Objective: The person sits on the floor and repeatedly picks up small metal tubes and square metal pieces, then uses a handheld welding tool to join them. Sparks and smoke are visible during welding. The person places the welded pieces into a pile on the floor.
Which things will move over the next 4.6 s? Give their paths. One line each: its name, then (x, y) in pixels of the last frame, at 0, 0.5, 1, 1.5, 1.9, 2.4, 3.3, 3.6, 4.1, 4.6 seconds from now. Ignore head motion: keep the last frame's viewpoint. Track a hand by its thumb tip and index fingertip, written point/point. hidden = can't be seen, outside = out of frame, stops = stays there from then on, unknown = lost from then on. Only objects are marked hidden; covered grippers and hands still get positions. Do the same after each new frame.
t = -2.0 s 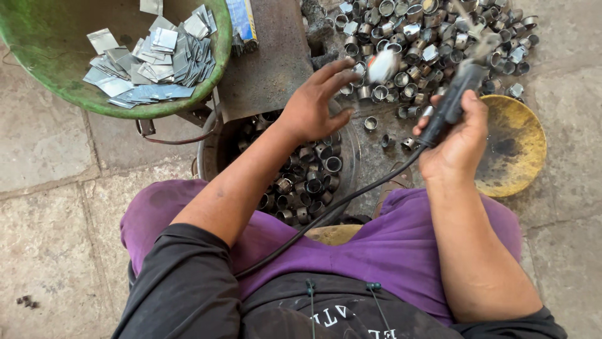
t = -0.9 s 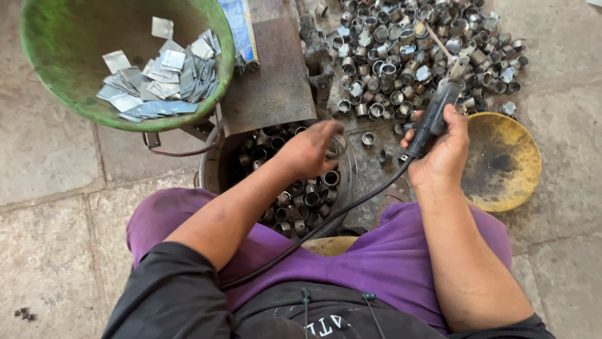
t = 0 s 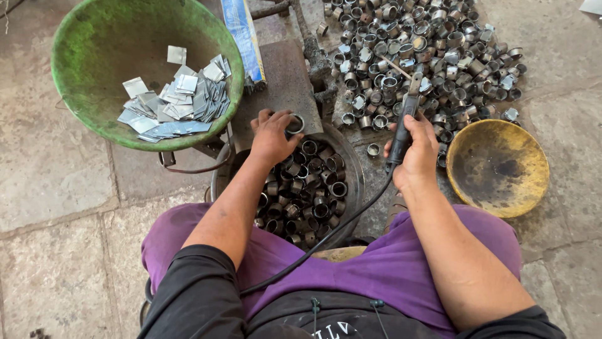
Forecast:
black welding electrode holder: (404, 126) (400, 127) (396, 128) (390, 132) (391, 130) (389, 132) (384, 133) (374, 128) (353, 141) (346, 147)
square metal plate: hidden hidden hidden hidden hidden (202, 105) (298, 118) stops
left hand: (301, 137)/(294, 118) (299, 130)/(285, 101) (202, 102)/(183, 100) (212, 108)/(202, 107) (189, 97)/(185, 97) (216, 112)/(207, 105) (298, 130)/(291, 114) (297, 133)/(287, 109) stops
right hand: (410, 119)/(409, 109) (404, 123)/(404, 111) (400, 126)/(398, 116) (392, 129)/(395, 118) (393, 129)/(394, 115) (391, 129)/(391, 117) (383, 131)/(389, 117) (356, 145)/(384, 118) (331, 168)/(359, 130) (326, 173)/(348, 134)

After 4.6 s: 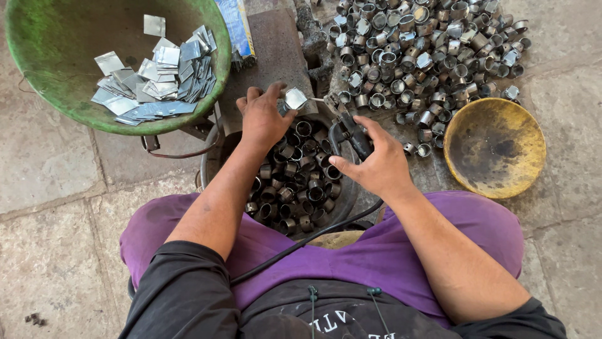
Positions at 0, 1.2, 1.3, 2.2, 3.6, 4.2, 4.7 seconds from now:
black welding electrode holder: (353, 132) (350, 135) (349, 133) (347, 133) (329, 137) (352, 130) (350, 130)
left hand: (294, 114)/(284, 85) (295, 109)/(281, 90) (291, 115)/(288, 104) (263, 72)/(253, 57) (250, 61)/(241, 47) (253, 63)/(245, 50) (256, 64)/(247, 52)
right hand: (331, 161)/(356, 118) (329, 163)/(352, 123) (328, 162)/(350, 123) (343, 148)/(352, 119) (332, 154)/(337, 130) (358, 144)/(360, 122) (355, 143)/(356, 123)

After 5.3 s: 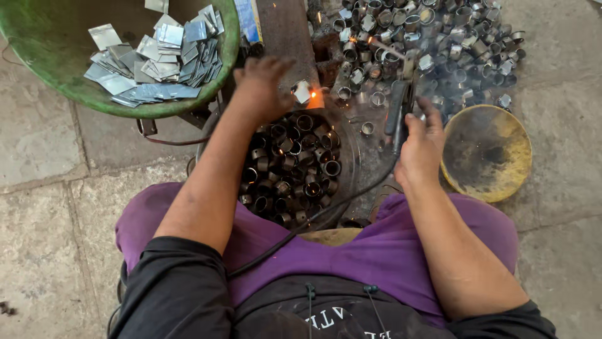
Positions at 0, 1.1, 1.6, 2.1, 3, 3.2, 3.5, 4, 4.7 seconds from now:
black welding electrode holder: (401, 105) (438, 109) (477, 114) (466, 115) (477, 95) (407, 104) (382, 112) (378, 115) (375, 122)
short metal tube: (301, 95) (338, 140) hidden hidden hidden hidden hidden hidden hidden
square metal plate: (302, 91) (344, 139) hidden hidden hidden hidden hidden hidden hidden
short metal tube: hidden hidden hidden (328, 143) (300, 102) stops
left hand: (287, 100)/(292, 59) (338, 154)/(348, 114) (335, 159)/(329, 149) (338, 150)/(327, 146) (295, 102)/(290, 95) (298, 100)/(293, 92) (276, 94)/(266, 79) (187, 81)/(171, 80) (200, 80)/(191, 72)
right hand: (410, 116)/(416, 99) (450, 116)/(447, 94) (496, 117)/(476, 110) (483, 114)/(457, 110) (440, 109)/(506, 85) (379, 121)/(425, 85) (357, 132)/(394, 92) (356, 136)/(390, 95) (354, 145)/(381, 102)

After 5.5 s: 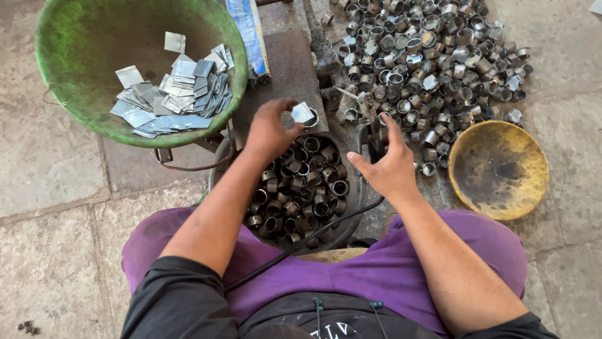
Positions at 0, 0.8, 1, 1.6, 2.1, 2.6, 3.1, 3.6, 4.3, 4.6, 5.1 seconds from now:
black welding electrode holder: (374, 137) (371, 140) (364, 144) (362, 146) (362, 145) (368, 140) (369, 141) (368, 141) (367, 142) (365, 142) (363, 145)
left hand: (300, 125)/(292, 102) (306, 131)/(297, 103) (307, 130)/(302, 117) (307, 129)/(303, 119) (308, 128)/(305, 120) (298, 112)/(295, 108) (305, 130)/(299, 113) (308, 129)/(298, 103) (307, 129)/(303, 114) stops
right hand: (351, 155)/(385, 116) (348, 160)/(375, 124) (345, 165)/(372, 127) (343, 169)/(366, 131) (344, 169)/(367, 131) (349, 163)/(375, 126) (349, 163)/(374, 125) (349, 163)/(373, 127) (347, 165)/(371, 127) stops

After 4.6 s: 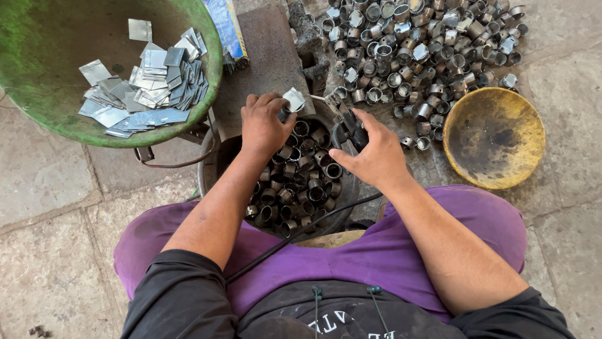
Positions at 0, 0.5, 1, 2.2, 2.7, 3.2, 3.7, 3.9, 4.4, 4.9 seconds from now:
black welding electrode holder: (350, 126) (348, 129) (346, 131) (353, 144) (338, 138) (346, 134) (342, 138) (342, 137) (339, 134) (337, 136)
left hand: (293, 117)/(286, 104) (291, 116)/(285, 106) (293, 118)/(285, 106) (294, 125)/(285, 111) (288, 131)/(281, 108) (292, 118)/(284, 107) (293, 119)/(284, 108) (290, 114)/(283, 96) (283, 101)/(265, 79) (254, 70)/(213, 38)
right hand: (332, 153)/(355, 110) (331, 157)/(352, 113) (329, 158)/(350, 113) (346, 132)/(347, 137) (329, 170)/(344, 129) (332, 159)/(352, 119) (328, 163)/(347, 120) (327, 162)/(346, 119) (328, 162)/(344, 121) (319, 156)/(339, 113)

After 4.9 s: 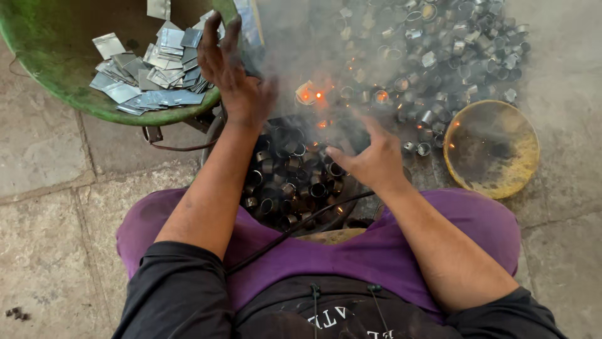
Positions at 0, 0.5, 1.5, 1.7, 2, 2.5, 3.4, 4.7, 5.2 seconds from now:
black welding electrode holder: (350, 132) (339, 129) (345, 126) (360, 124) (361, 128) (359, 126) (425, 114) (496, 101) (481, 102)
short metal tube: (307, 95) (307, 95) (307, 95) (307, 95) (307, 95) (307, 95) (306, 99) (413, 20) hidden
square metal plate: (307, 92) (307, 92) (307, 92) (307, 92) (307, 92) (307, 92) (307, 95) (418, 16) hidden
left hand: (272, 57)/(235, 18) (273, 49)/(242, 20) (276, 51)/(244, 20) (277, 53)/(245, 21) (279, 56)/(248, 23) (278, 57)/(251, 27) (309, 116)/(309, 64) (348, 121)/(344, 99) (319, 157)/(313, 141)
right hand: (330, 151)/(353, 109) (320, 153)/(346, 114) (325, 144)/(350, 100) (336, 137)/(366, 99) (343, 144)/(365, 109) (341, 145)/(361, 112) (446, 95)/(421, 104) (538, 89)/(508, 83) (509, 93)/(483, 93)

